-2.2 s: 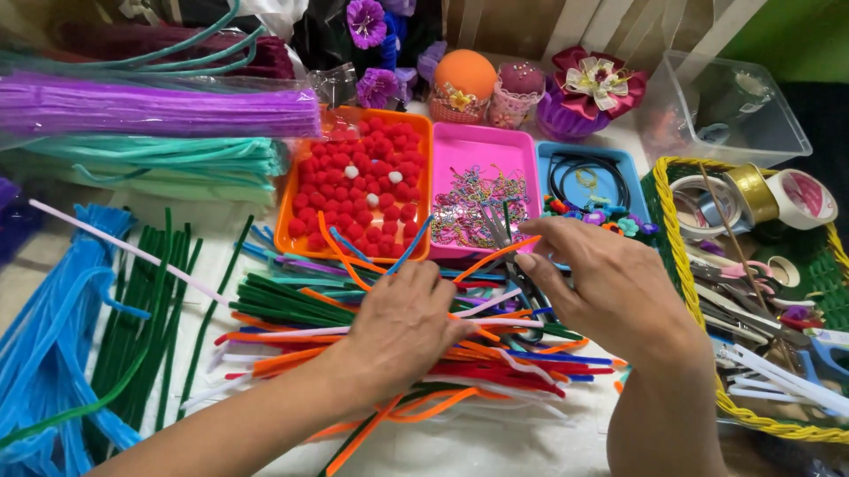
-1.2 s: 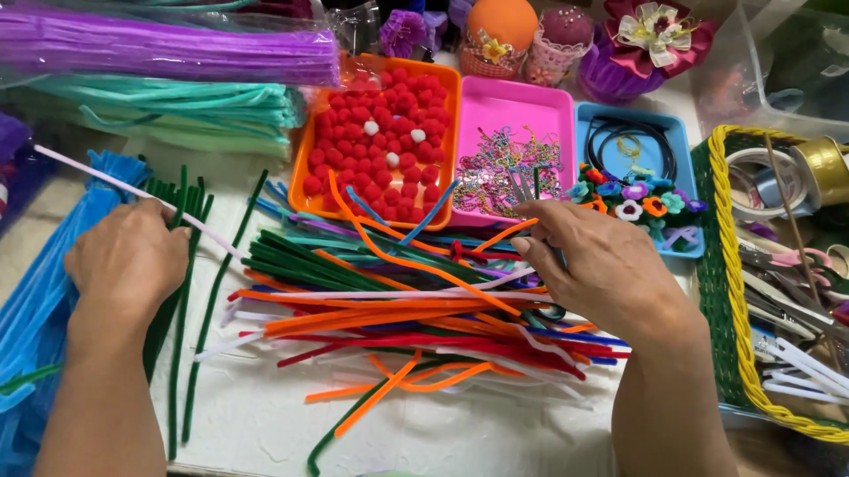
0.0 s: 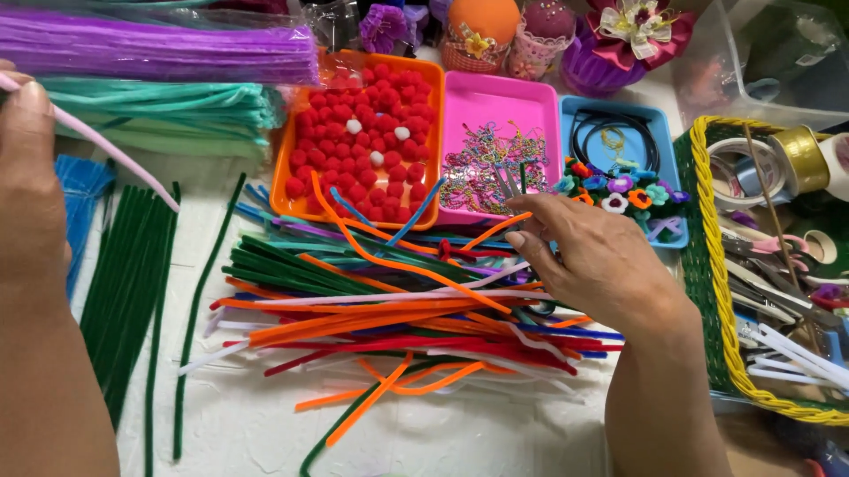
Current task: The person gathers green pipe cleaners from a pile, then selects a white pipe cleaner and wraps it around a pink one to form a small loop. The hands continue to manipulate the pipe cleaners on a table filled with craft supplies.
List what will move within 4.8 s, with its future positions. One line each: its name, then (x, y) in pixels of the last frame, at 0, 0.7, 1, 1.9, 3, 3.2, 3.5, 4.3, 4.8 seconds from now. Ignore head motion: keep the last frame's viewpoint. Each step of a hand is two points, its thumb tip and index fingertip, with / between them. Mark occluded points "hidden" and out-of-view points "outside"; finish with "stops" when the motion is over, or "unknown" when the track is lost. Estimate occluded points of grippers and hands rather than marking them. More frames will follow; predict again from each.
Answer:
light pink pipe cleaner: (82, 130) (432, 170) (523, 232) (716, 238) (700, 171) (680, 176) (659, 185) (645, 186) (701, 174)
white plastic stick: hidden hidden hidden hidden hidden hidden (447, 354) (445, 378) (492, 222)
bent dark green pipe cleaner: (132, 316) (132, 316) (132, 316) (172, 242) (138, 235) stops
pile of mixed-color pipe cleaners: (395, 307) (395, 307) (395, 307) (395, 307) (395, 307) (399, 308) (406, 280) (406, 293) (411, 292)
wavy orange pipe cleaner: (394, 264) (394, 264) (394, 264) (394, 264) (394, 264) (394, 264) (405, 234) (392, 229) (392, 229)
left hand: (30, 92)/(38, 92) (357, 188)/(362, 184) (474, 240)/(465, 240) (163, 247)/(154, 249) (296, 322)/(325, 286) (419, 401)/(456, 379) (420, 304)/(456, 294) (433, 365)/(427, 362) (444, 237)/(449, 232)
right hand: (515, 237)/(513, 205) (504, 245)/(486, 197) (543, 223)/(503, 227) outside (683, 177)/(650, 178) (661, 184)/(633, 179) (641, 191)/(620, 183) (615, 196)/(600, 186) (661, 175)/(635, 167)

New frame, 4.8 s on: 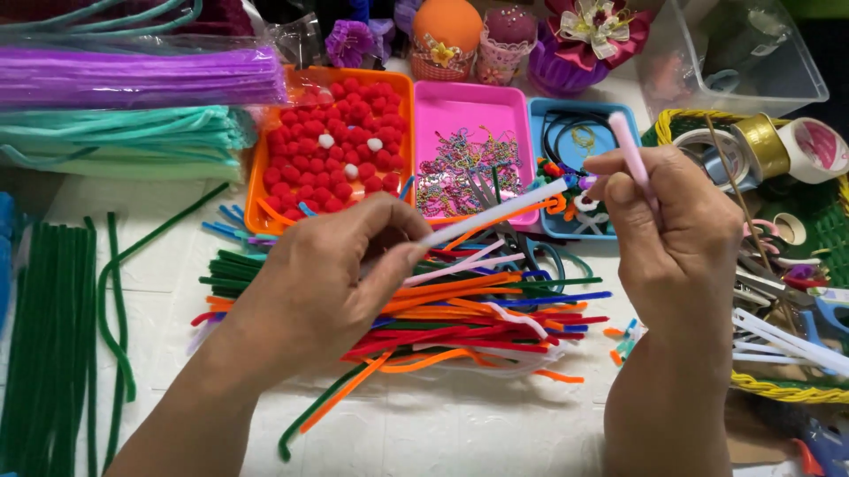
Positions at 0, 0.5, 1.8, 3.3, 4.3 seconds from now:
light pink pipe cleaner: (639, 172) (639, 252) (611, 224) (477, 234) (535, 189)
white plastic stick: (458, 229) (390, 193) (430, 227) (456, 326) (391, 178)
short blue pipe cleaner: hidden hidden (401, 248) (368, 297) (368, 297)
left hand: (411, 248)/(416, 243) (394, 212)/(374, 219) (435, 270)/(399, 255) (441, 339)/(460, 343) (380, 200)/(418, 170)
right hand: (614, 173)/(591, 167) (534, 209)/(533, 204) (592, 218)/(610, 227) (480, 243)/(459, 227) (513, 200)/(511, 181)

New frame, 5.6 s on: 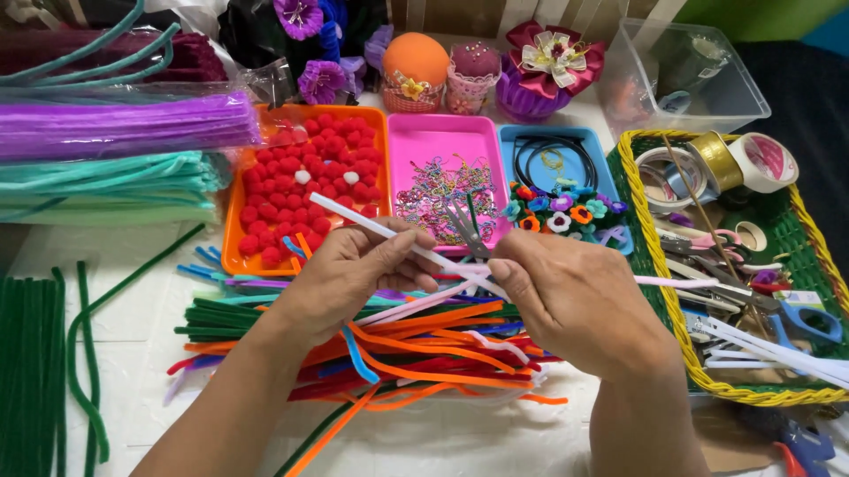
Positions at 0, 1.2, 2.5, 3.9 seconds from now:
light pink pipe cleaner: (557, 274) (474, 286) (462, 284) (476, 285)
white plastic stick: (411, 248) (447, 293) (444, 290) (438, 286)
left hand: (414, 239)/(437, 248) (455, 309)/(444, 291) stops
right hand: (496, 266)/(504, 270) (490, 271)/(476, 277) (464, 266)/(470, 275) (491, 268)/(498, 279)

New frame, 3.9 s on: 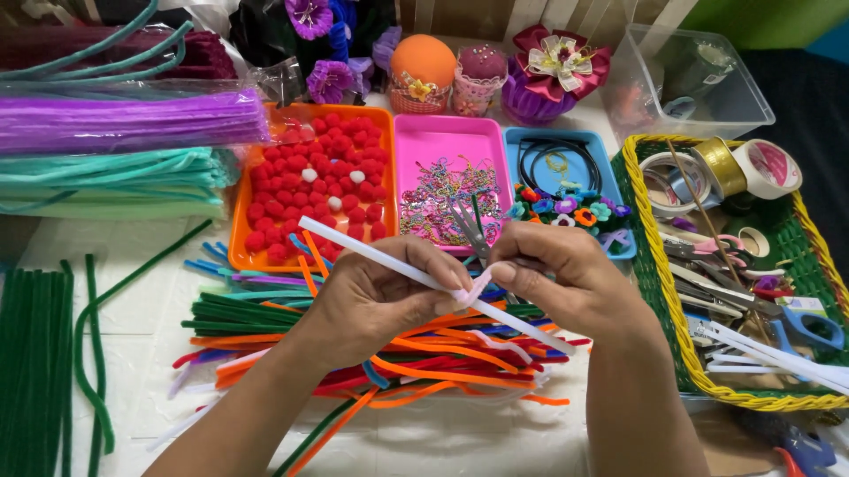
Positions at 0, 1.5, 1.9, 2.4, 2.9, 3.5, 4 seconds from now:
light pink pipe cleaner: (478, 285) (433, 261) (450, 266) (443, 254) (444, 242) (441, 226) (442, 233)
white plastic stick: (440, 285) (379, 236) (400, 248) (387, 242) (397, 229) (390, 226) (397, 234)
left hand: (456, 302)/(452, 289) (418, 241)/(415, 239) (424, 262)/(409, 253) (421, 247)/(420, 246) (413, 239)/(401, 230) (414, 235)/(408, 211) (430, 243)/(418, 223)
right hand: (493, 268)/(500, 280) (452, 296)/(475, 305) (475, 255)/(484, 283) (452, 290)/(479, 299) (468, 246)/(464, 277) (454, 254)/(422, 265) (444, 262)/(424, 283)

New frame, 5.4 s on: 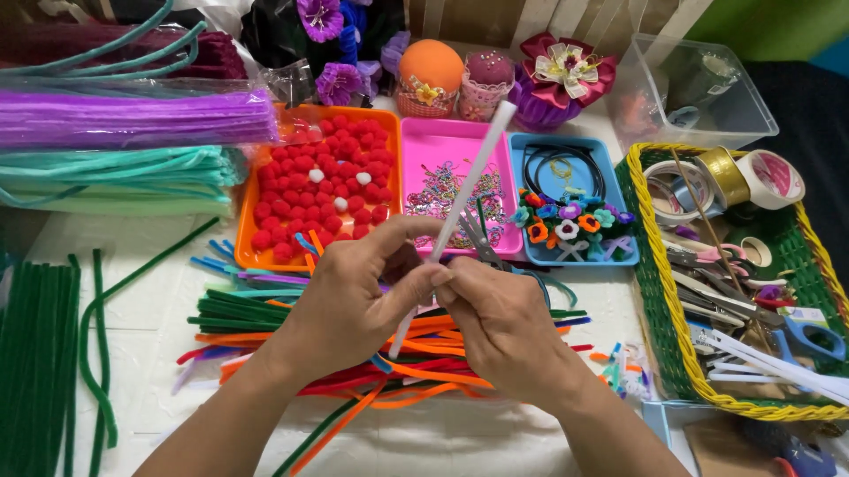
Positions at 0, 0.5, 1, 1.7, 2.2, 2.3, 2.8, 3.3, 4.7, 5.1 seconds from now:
light pink pipe cleaner: (439, 269) (448, 254) (467, 251) (473, 261) (489, 260) (481, 266) (498, 271) (450, 274) (607, 291) (561, 268)
white plastic stick: (451, 225) (448, 262) (458, 254) (459, 268) (469, 269) (464, 272) (473, 277) (445, 272) (358, 283) (424, 318)
left hand: (439, 272)/(442, 226) (424, 242)/(450, 216) (446, 262)/(447, 263) (446, 283)/(426, 264) (456, 287)/(439, 281) (454, 291)/(431, 284) (454, 295)/(438, 288) (406, 291)/(420, 287) (305, 314)/(342, 287) (409, 312)/(396, 318)
right hand: (447, 285)/(452, 307) (470, 266)/(460, 277) (477, 263)/(474, 278) (452, 279)/(438, 266) (463, 277)/(463, 273) (458, 280)/(454, 273) (463, 284)/(469, 276) (550, 226)/(550, 198) (691, 249)/(671, 272) (625, 243)/(617, 250)

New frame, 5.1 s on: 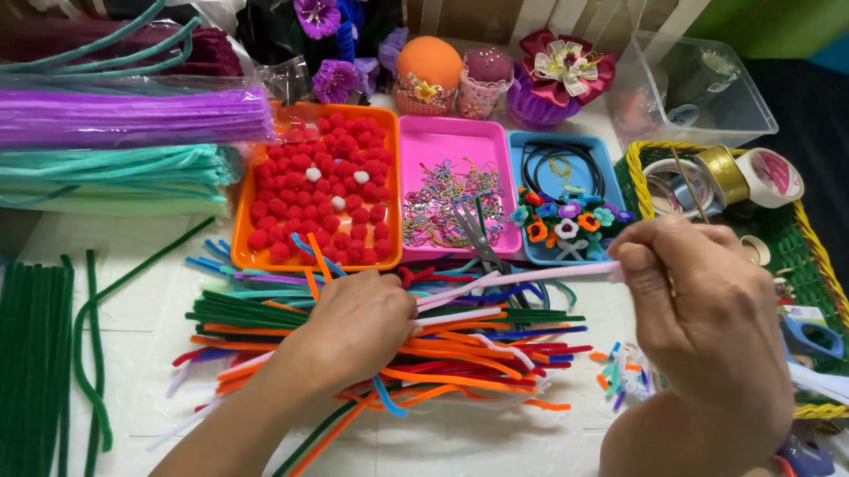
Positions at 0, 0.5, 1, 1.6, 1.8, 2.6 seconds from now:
light pink pipe cleaner: (564, 272) (501, 256) (522, 250) (503, 249) (500, 252) (472, 226)
small twisted red pipe cleaner piece: (411, 277) (411, 277) (415, 249) (426, 203) (426, 227) hidden
left hand: (409, 314)/(396, 320) (411, 286)/(404, 274) (428, 238)/(410, 251) (423, 196)/(418, 205) (426, 222)/(422, 227) (483, 243)/(484, 207)
right hand: (629, 248)/(620, 253) (541, 220)/(543, 231) (573, 215)/(575, 232) (549, 209)/(552, 225) (542, 214)/(551, 228) (507, 209)/(476, 215)

